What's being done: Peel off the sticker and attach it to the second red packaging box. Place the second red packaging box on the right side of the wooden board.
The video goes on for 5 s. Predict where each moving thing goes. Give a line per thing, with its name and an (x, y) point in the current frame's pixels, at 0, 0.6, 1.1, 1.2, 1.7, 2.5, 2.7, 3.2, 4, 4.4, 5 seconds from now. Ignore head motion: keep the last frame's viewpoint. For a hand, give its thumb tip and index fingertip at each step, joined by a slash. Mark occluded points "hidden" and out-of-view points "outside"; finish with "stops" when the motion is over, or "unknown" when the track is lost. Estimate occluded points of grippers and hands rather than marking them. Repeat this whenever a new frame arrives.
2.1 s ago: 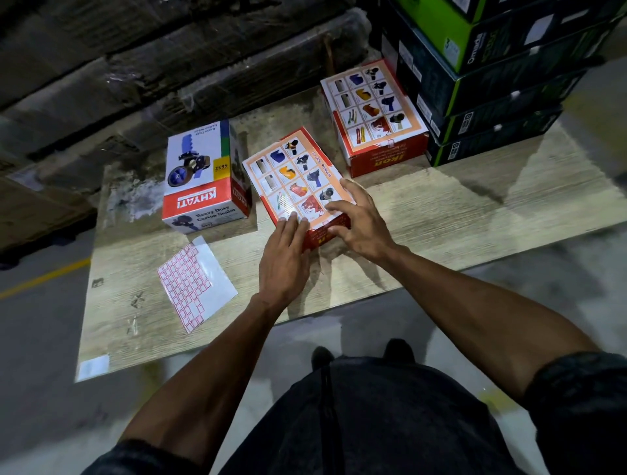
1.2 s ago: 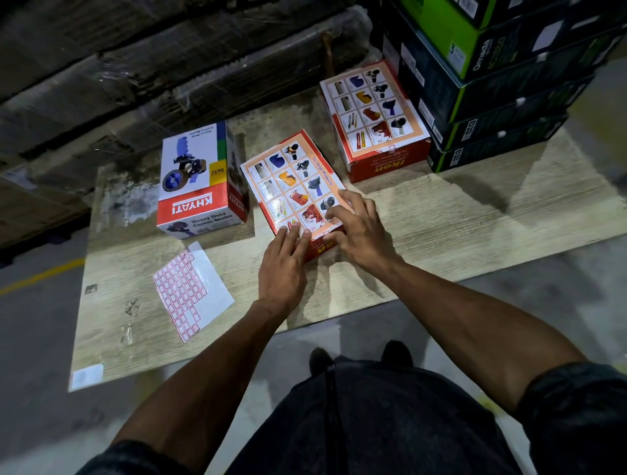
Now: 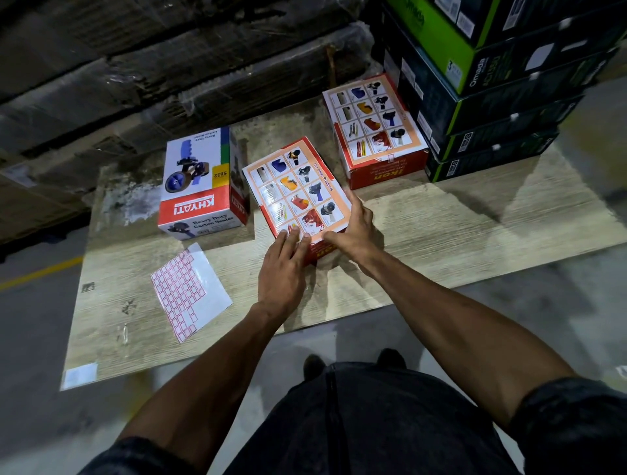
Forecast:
red Ikon box with product pictures: (297, 196) (296, 195) (304, 202) (305, 203) (294, 194) (291, 218) (295, 220) (300, 221) (356, 113) (361, 111) (364, 107)
left hand: (298, 270)/(302, 238) (298, 269)/(302, 238) (293, 253)/(282, 229) (282, 245)/(264, 228) (261, 219)/(259, 212) (255, 258)/(243, 239) (261, 258)/(247, 240) (268, 223)/(263, 211) (344, 108)/(326, 106) (347, 106)/(347, 106) (354, 103)/(351, 110)
right hand: (325, 233)/(349, 191) (325, 233)/(354, 189) (337, 220)/(351, 217) (334, 217)/(344, 219) (312, 187)/(327, 189) (304, 233)/(319, 222) (307, 240)/(325, 229) (291, 217)/(308, 211) (361, 85)/(386, 69) (371, 99)/(387, 73) (382, 108)/(385, 72)

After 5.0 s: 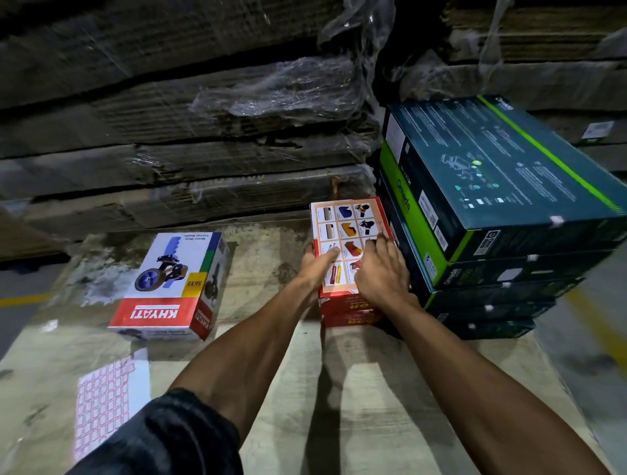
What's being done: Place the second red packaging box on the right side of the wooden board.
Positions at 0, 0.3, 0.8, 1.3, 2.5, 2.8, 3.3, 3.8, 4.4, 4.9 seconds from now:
white and red Khyati carton sealer box: (173, 285) (173, 285) (178, 282) (187, 281) (246, 366) (244, 366) (238, 372) (217, 353) (207, 340) (236, 321)
left hand: (339, 253)/(336, 254) (302, 272)/(295, 265) (140, 310)/(132, 289) (146, 285)/(141, 291) (196, 406)/(197, 386) (190, 440)/(180, 400) (208, 467)/(195, 432) (152, 420)/(160, 394) (132, 384)/(143, 369) (177, 394)/(188, 389)
right hand: (363, 267)/(371, 234) (326, 268)/(335, 249) (195, 306)/(226, 286) (168, 279)/(202, 291) (246, 391)/(259, 375) (251, 442)/(269, 395) (268, 455)/(268, 407) (233, 405)/(267, 340) (191, 417)/(253, 319) (222, 373)/(289, 324)

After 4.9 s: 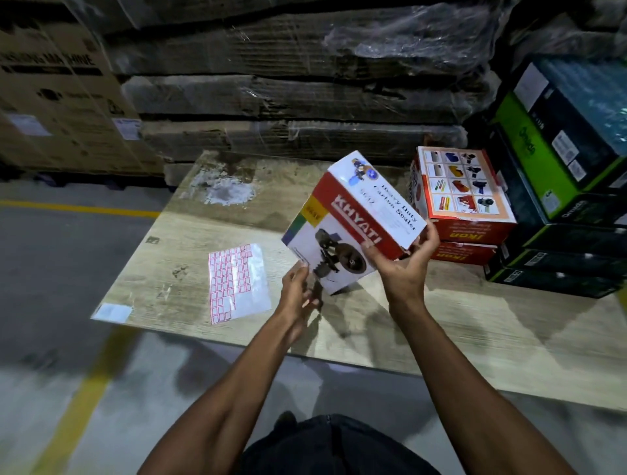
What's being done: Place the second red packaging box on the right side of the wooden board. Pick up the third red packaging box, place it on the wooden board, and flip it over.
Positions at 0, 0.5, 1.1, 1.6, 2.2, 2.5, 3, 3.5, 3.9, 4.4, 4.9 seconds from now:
white and red Khyati carton sealer box: (353, 225) (339, 239) (327, 283) (346, 272) (348, 264) (346, 253) (346, 249) stops
left hand: (309, 266)/(310, 268) (324, 258)/(337, 264) (296, 252)/(306, 259) (313, 255)/(307, 248) (325, 301)/(316, 275) (322, 292)/(316, 264) (313, 296)/(307, 272) (271, 335)/(261, 316) (223, 326)/(220, 309) (211, 313)/(216, 297) (211, 315)/(215, 297)
right hand: (365, 245)/(420, 222) (366, 253)/(388, 271) (384, 266)/(396, 268) (373, 263)/(380, 264) (361, 320)/(379, 276) (365, 301)/(376, 267) (371, 305)/(376, 281) (321, 345)/(310, 324) (268, 321)/(264, 306) (224, 311)/(224, 304) (229, 314)/(231, 312)

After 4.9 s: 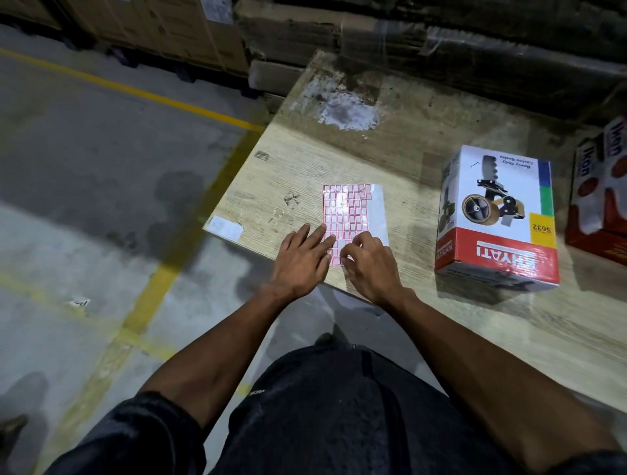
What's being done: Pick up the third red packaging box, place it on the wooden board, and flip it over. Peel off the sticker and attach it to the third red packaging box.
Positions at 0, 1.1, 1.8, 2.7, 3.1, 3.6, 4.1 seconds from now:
white and red Khyati carton sealer box: (500, 217) (500, 217) (501, 218) (488, 215) (485, 211) stops
small red-bordered white sticker: (342, 259) (356, 261) (488, 258) (567, 284) (554, 284) (548, 277) (542, 275)
left hand: (326, 256)/(329, 237) (329, 256)/(327, 242) (376, 253)/(408, 237) (481, 277)/(484, 259) (513, 278)/(498, 262) (522, 284)/(515, 260) (514, 283)/(517, 263)
right hand: (347, 260)/(348, 258) (363, 265)/(358, 262) (492, 261)/(492, 247) (559, 293)/(570, 274) (571, 294)/(550, 275) (569, 291)/(543, 271) (565, 293)/(538, 272)

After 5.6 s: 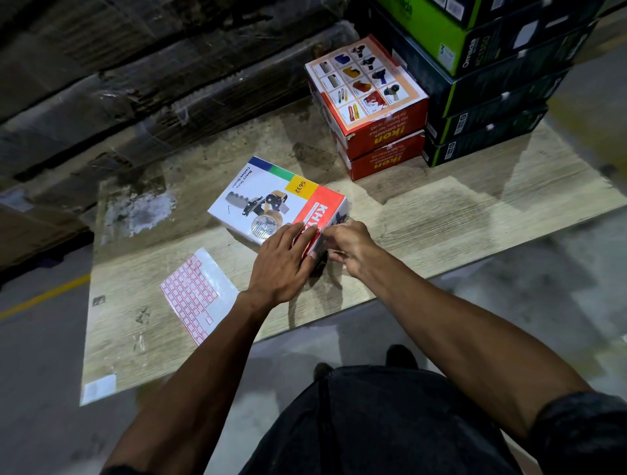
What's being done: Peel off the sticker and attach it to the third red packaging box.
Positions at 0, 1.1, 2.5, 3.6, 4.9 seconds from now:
left hand: (313, 249)/(309, 230) (314, 248)/(310, 231) (302, 257)/(307, 238) (303, 259)/(313, 240) (304, 258)/(292, 232)
right hand: (320, 231)/(321, 222) (319, 230)/(321, 227) (344, 241)/(334, 217) (348, 241)/(332, 223) (318, 236)/(316, 198)

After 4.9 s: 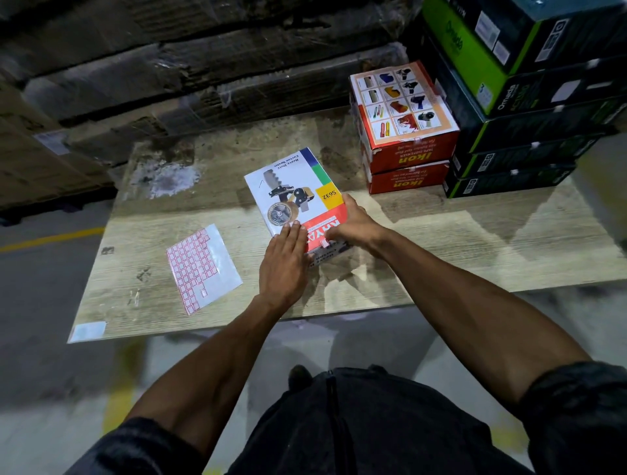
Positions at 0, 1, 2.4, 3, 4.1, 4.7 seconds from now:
left hand: (306, 255)/(300, 228) (306, 268)/(300, 234) (308, 263)/(301, 233) (310, 256)/(302, 236) stops
right hand: (324, 237)/(331, 202) (321, 237)/(345, 188) stops

